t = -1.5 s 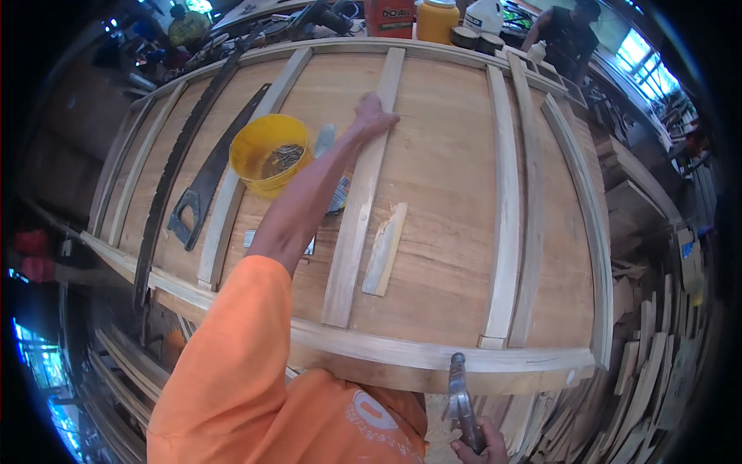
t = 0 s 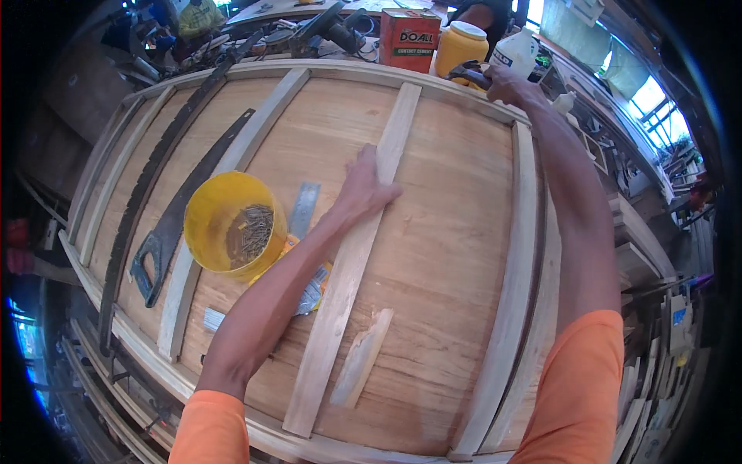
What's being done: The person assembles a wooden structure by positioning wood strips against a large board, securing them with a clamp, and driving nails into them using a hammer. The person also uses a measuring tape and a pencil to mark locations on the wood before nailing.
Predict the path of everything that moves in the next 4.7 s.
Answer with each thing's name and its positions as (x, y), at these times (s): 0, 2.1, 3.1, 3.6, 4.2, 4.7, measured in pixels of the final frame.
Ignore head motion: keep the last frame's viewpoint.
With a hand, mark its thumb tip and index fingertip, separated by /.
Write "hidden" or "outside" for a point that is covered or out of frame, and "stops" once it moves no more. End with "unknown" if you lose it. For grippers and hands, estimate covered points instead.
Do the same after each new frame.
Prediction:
claw hammer with wooden handle: (481, 77) (513, 433) outside outside outside outside
tan notched wood strip: (354, 249) (364, 319) (355, 286) stops
pale notched wood strip: (516, 290) (516, 290) (512, 316) (513, 343) (526, 349) (517, 324)
left hand: (394, 185)/(379, 155) (417, 247)/(400, 213) (477, 412)/(507, 421) (456, 436)/(488, 427) (474, 443)/(501, 432) (465, 435)/(498, 431)
right hand: (492, 93)/(489, 83) outside/(512, 449) outside outside outside outside

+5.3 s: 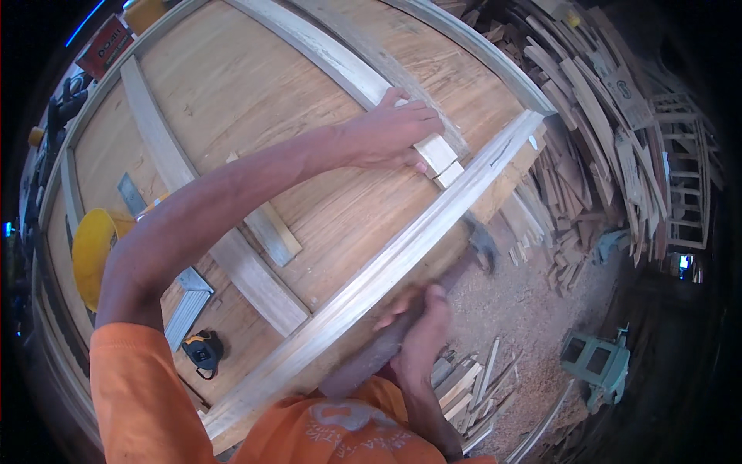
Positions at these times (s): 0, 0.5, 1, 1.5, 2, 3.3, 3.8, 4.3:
claw hammer with wooden handle: (417, 311) (430, 303) (429, 318) (429, 308) (426, 309) (495, 345) (619, 294) (603, 169)
pale notched wood strip: (330, 56) (333, 59) (365, 81) (361, 86) (353, 77) (323, 56) (269, 63) (269, 63)
left hand: (420, 166)/(442, 132) (423, 172)/(442, 140) (433, 179)/(441, 148) (427, 183)/(440, 148) (428, 180)/(444, 144) (422, 183)/(449, 156) (551, 155)/(566, 147) (449, 91)/(425, 73)
right hand: (435, 285)/(417, 283) (451, 284)/(427, 283) (451, 290)/(425, 288) (447, 289)/(416, 293) (441, 286)/(418, 293) (510, 324)/(489, 324) (618, 293)/(614, 281) (599, 175)/(594, 169)

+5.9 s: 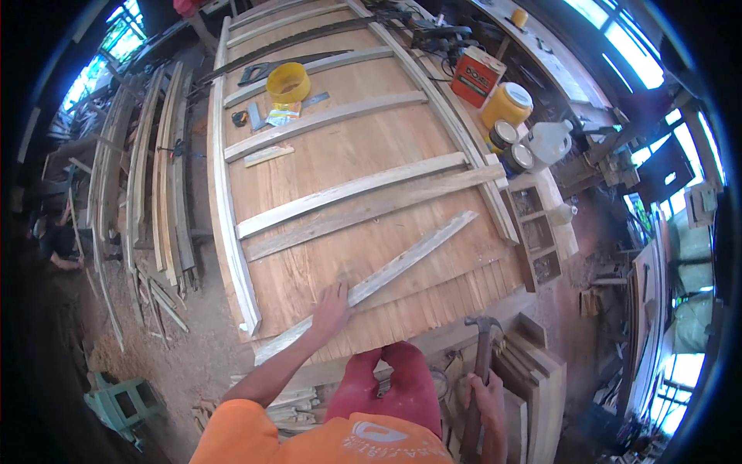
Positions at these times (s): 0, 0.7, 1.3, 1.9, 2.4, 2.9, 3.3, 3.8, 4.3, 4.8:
claw hammer with wooden handle: (481, 371) (515, 327) (531, 298) (540, 291) (494, 140) (488, 141) (490, 142) (497, 136) (488, 149) (489, 149)
tan notched wood strip: (325, 118) (325, 118) (325, 118) (325, 118) (331, 117) (337, 114) stops
mitered wood strip: (373, 284) (379, 283) (399, 320) (425, 300) stops
left hand: (354, 308)/(345, 281) (349, 308)/(344, 285) (368, 339)/(368, 319) (415, 125)/(414, 110) (408, 103)/(404, 90) (408, 99)/(407, 89) (409, 98)/(406, 89) (408, 96)/(406, 87) (405, 98)/(404, 89) (404, 100)/(402, 91)
right hand: (472, 371)/(472, 376) (507, 327)/(505, 331) (525, 303)/(523, 304) (537, 295)/(534, 293) (486, 136)/(487, 133) (481, 137)/(480, 137) (483, 139)/(480, 135) (486, 130)/(485, 132) (478, 142)/(479, 143) (479, 143)/(479, 145)

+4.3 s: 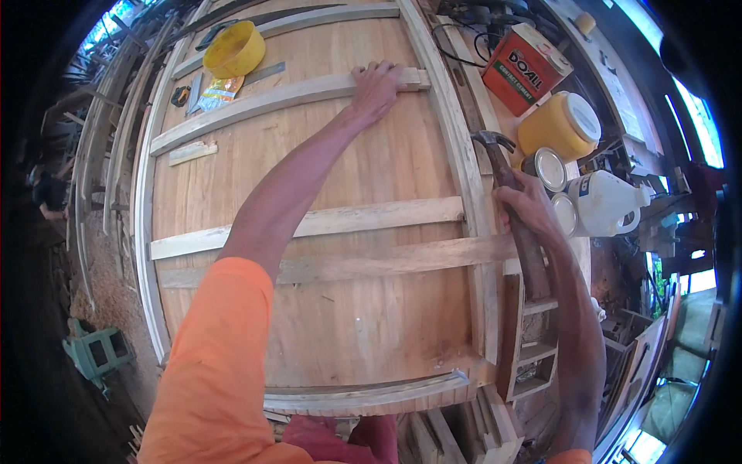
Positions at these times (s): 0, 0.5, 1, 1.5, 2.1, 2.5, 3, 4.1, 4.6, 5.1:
claw hammer with wooden handle: (514, 203) (516, 203) (520, 224) (543, 363) (527, 359) (512, 363) (508, 366) (513, 364) (517, 360) (517, 359)
tan notched wood strip: (286, 96) (282, 97) (286, 107) (286, 107) (286, 107) (286, 107) (286, 107) (252, 106) (279, 98) (277, 99)
pale notched wood strip: (310, 222) (310, 222) (310, 222) (317, 232) (292, 228) (302, 227) (297, 225) (324, 227) stops
left hand: (401, 82)/(402, 67) (400, 85)/(401, 70) (433, 128)/(426, 95) (434, 237)/(435, 191) (422, 223)/(429, 196) (420, 226)/(429, 199) (418, 220)/(427, 193) (409, 99)/(404, 67) (409, 86)/(402, 69) (410, 86)/(405, 69)
right hand: (499, 188)/(501, 187) (501, 190)/(501, 191) (501, 194)/(502, 195) (538, 355)/(552, 320) (520, 355)/(527, 326) (503, 367)/(512, 333) (505, 362)/(516, 327) (506, 367)/(511, 327) stops

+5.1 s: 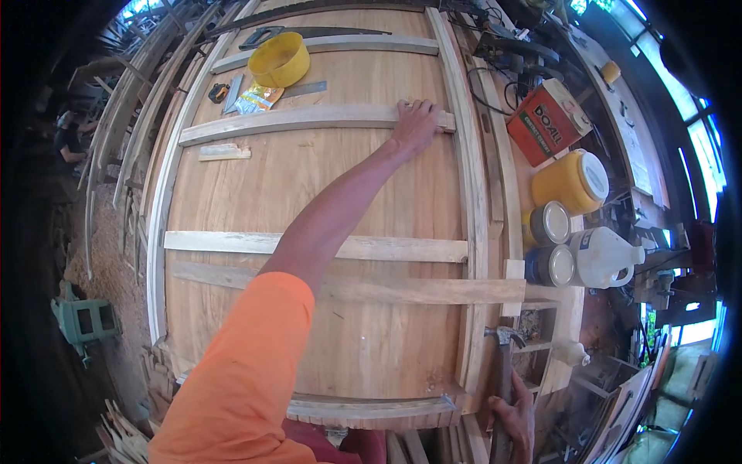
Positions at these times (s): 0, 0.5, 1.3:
claw hammer with wooden handle: (503, 389) (514, 372) (505, 390)
left hand: (440, 124)/(437, 107) (450, 119)/(470, 103) (469, 119)/(466, 119)

